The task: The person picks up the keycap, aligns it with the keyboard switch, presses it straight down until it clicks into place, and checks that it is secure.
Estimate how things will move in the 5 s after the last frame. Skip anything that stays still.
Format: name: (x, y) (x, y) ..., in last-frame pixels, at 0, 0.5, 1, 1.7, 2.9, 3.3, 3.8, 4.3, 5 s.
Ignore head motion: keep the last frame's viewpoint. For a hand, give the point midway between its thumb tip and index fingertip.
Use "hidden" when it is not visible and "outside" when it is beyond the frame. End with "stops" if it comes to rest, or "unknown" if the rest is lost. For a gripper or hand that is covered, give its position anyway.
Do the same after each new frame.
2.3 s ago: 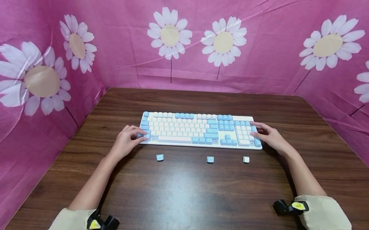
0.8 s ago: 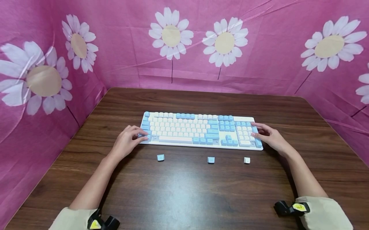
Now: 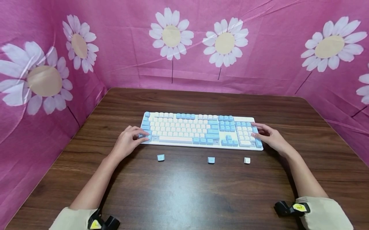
left hand: (150, 138) (149, 136) (146, 131) (147, 129) (146, 130) (146, 129) (154, 131) (163, 156) (164, 160)

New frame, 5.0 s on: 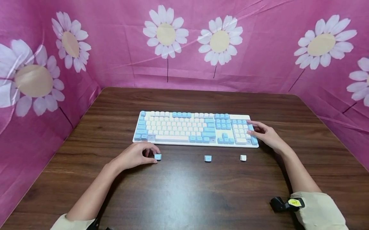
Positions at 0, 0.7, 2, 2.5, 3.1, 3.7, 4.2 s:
light blue keycap: (158, 157) (157, 155) (150, 137) stops
left hand: (161, 160) (160, 158) (152, 138) stops

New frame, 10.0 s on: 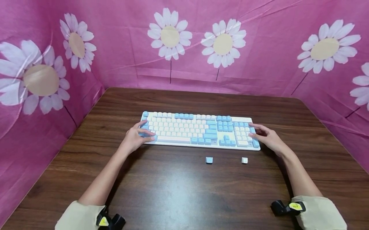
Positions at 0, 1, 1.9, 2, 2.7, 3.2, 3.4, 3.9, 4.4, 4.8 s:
right hand: (256, 130) (256, 130) (256, 130) (256, 130) (256, 130) (256, 131) (255, 130) (258, 128) (247, 124) (228, 133)

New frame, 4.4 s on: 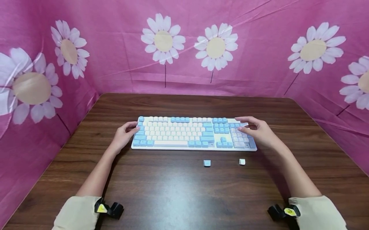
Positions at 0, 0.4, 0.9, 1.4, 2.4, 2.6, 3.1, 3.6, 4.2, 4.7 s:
light blue keycap: (207, 163) (207, 163) (207, 163) (207, 163) (207, 163) (207, 163) (207, 162) (206, 160) (208, 155) (210, 146)
right hand: (243, 125) (225, 134) (214, 150) (211, 162) (210, 165) (211, 165) (210, 164) (210, 162) (212, 157) (214, 149)

